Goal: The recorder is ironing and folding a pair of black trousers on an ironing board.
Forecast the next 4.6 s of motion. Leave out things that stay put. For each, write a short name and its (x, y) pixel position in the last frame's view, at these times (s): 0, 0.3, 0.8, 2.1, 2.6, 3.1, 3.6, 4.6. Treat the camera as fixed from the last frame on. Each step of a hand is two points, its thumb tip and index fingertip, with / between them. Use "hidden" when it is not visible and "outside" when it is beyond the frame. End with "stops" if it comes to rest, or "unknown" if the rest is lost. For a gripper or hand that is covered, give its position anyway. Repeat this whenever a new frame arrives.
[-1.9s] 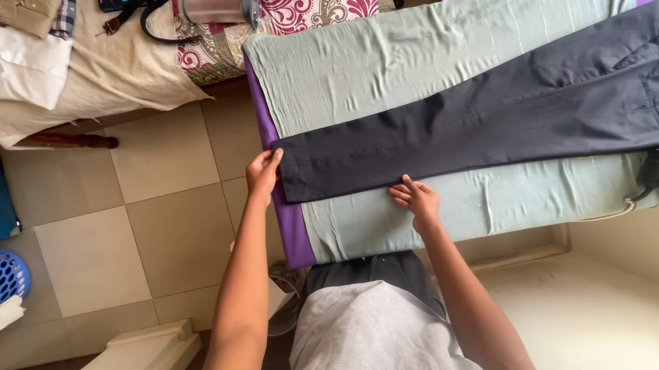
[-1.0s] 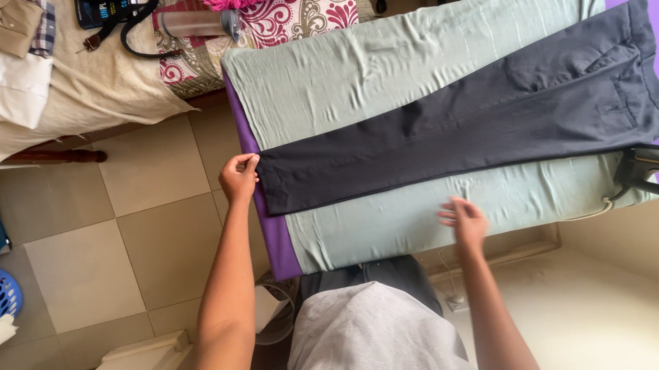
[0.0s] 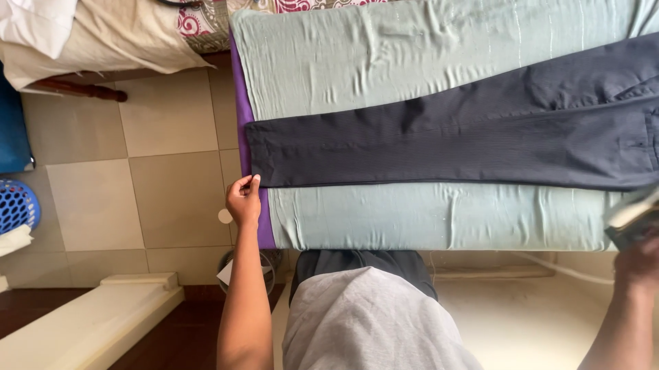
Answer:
grey and silver electric iron: (636, 221) (457, 171) (291, 166) (295, 159) (326, 150) (260, 127) (322, 132) (284, 158)
left hand: (257, 177)/(251, 177) (251, 177)/(248, 179) (240, 178)/(238, 178) (265, 193)/(266, 188) (280, 184)/(257, 160) (277, 184)/(253, 162) (253, 164)/(245, 151) (255, 183)/(244, 173)
right hand: (636, 233)/(652, 234) (450, 175)/(467, 168) (273, 178)/(290, 164) (278, 167)/(297, 156) (313, 154)/(331, 144) (241, 135)/(259, 123) (306, 136)/(326, 124) (262, 160)/(281, 151)

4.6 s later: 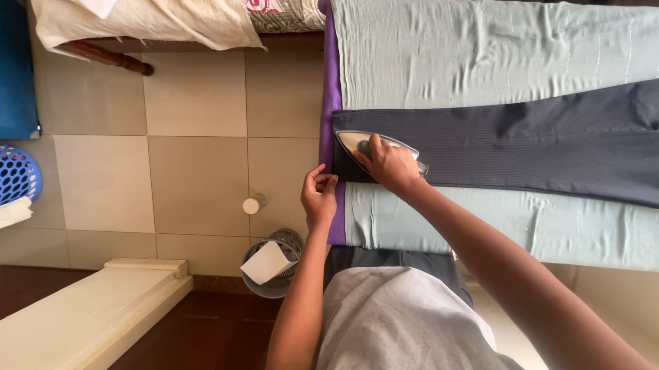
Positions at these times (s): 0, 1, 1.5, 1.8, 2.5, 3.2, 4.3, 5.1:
grey and silver electric iron: (381, 153) (379, 169) (402, 168) (437, 167) (376, 126) (471, 99) (470, 106) (465, 109)
left hand: (336, 177)/(324, 165) (339, 121)/(332, 121) (337, 117)/(332, 121) (352, 131)/(351, 134) (366, 180)/(343, 155) stops
right hand: (355, 154)/(376, 145) (354, 173)/(375, 167) (381, 176)/(399, 168) (420, 173)/(440, 166) (351, 129)/(372, 119) (474, 96)/(496, 90) (510, 83)/(501, 105) (495, 84)/(488, 102)

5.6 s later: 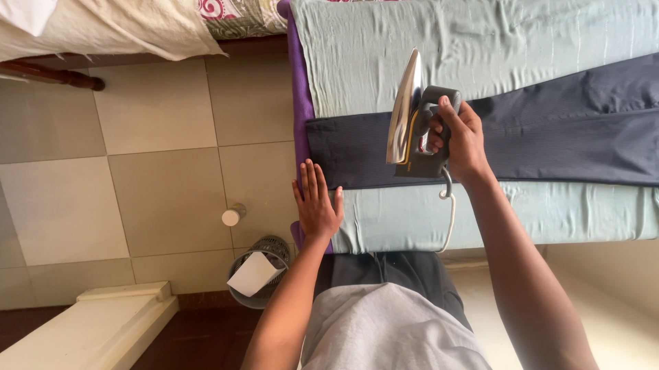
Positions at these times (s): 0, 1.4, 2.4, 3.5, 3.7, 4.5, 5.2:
grey and silver electric iron: (419, 122) (366, 142) (466, 152) (389, 164) (352, 165) (390, 184) (518, 126)
left hand: (339, 188)/(314, 164) (306, 170)/(302, 157) (373, 147)/(353, 117) (315, 128)/(312, 124) (312, 127)/(310, 124) (314, 128)/(312, 126) (317, 122)/(316, 120)
right hand: (445, 98)/(440, 113) (344, 145)/(366, 136) (457, 140)/(478, 146) (366, 171)/(383, 158) (324, 175)/(343, 165) (370, 197)/(384, 185) (558, 99)/(541, 123)

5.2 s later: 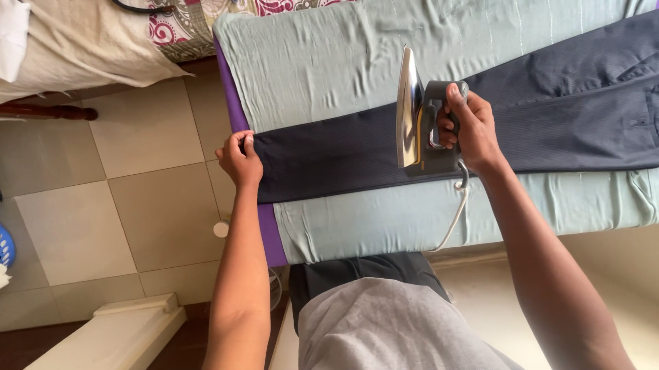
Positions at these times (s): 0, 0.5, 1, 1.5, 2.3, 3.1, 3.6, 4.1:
grey and silver electric iron: (426, 119) (422, 112) (415, 111) (389, 128) (300, 174) (292, 193) (311, 164) (294, 148)
left hand: (251, 136)/(251, 134) (251, 136)/(251, 134) (250, 135)/(250, 133) (249, 135)/(248, 130) (246, 139)/(242, 134) (248, 142)/(246, 138) (233, 146)/(233, 138) (262, 192)/(253, 191)
right hand: (456, 87)/(451, 112) (447, 80)/(444, 105) (437, 79)/(437, 103) (409, 94)/(404, 119) (271, 187)/(293, 177) (263, 212)/(283, 196) (282, 175)/(305, 160) (265, 159)/(287, 144)

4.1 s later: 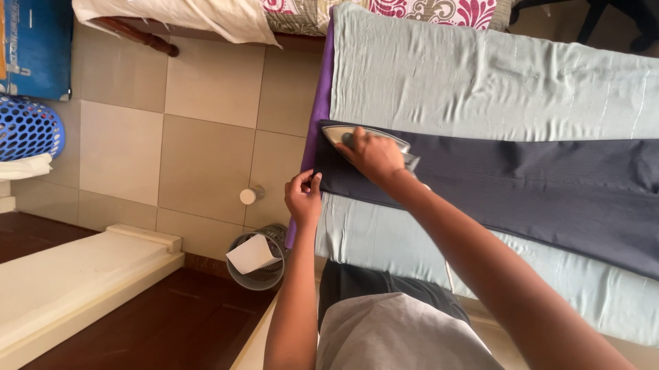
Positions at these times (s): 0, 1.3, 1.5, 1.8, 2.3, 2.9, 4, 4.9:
grey and silver electric iron: (369, 145) (470, 163) (450, 173) (413, 167) (522, 188) (487, 175) (414, 170) (415, 188)
left hand: (319, 175)/(311, 171) (312, 175)/(309, 173) (324, 178)/(319, 168) (372, 164)/(374, 144) (401, 159)/(387, 128) (389, 143)/(382, 129) (323, 124)/(322, 125) (321, 125)/(319, 126)
right hand: (338, 146)/(363, 139) (494, 127)/(487, 151) (446, 165)/(460, 164) (389, 162)/(410, 159) (521, 173)/(540, 188) (459, 172)/(480, 169) (384, 164)/(407, 165) (389, 187)/(408, 183)

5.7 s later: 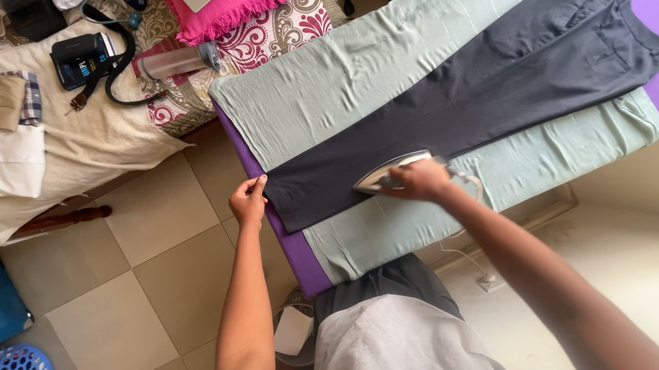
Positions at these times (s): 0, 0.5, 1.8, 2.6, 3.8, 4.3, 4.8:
grey and silver electric iron: (398, 175) (412, 152) (443, 107) (450, 111) (463, 98) (383, 145) (324, 183)
left hand: (264, 176)/(263, 180) (347, 167)/(344, 156) (320, 142)/(312, 141) (298, 171)/(288, 170) (270, 171)/(275, 176) (271, 170)/(274, 174) (269, 171)/(269, 179)
right hand: (386, 191)/(396, 178) (393, 157)/(413, 149) (430, 97)/(453, 98) (437, 103)/(461, 102) (449, 88)/(468, 83) (366, 154)/(381, 141) (303, 189)/(320, 184)

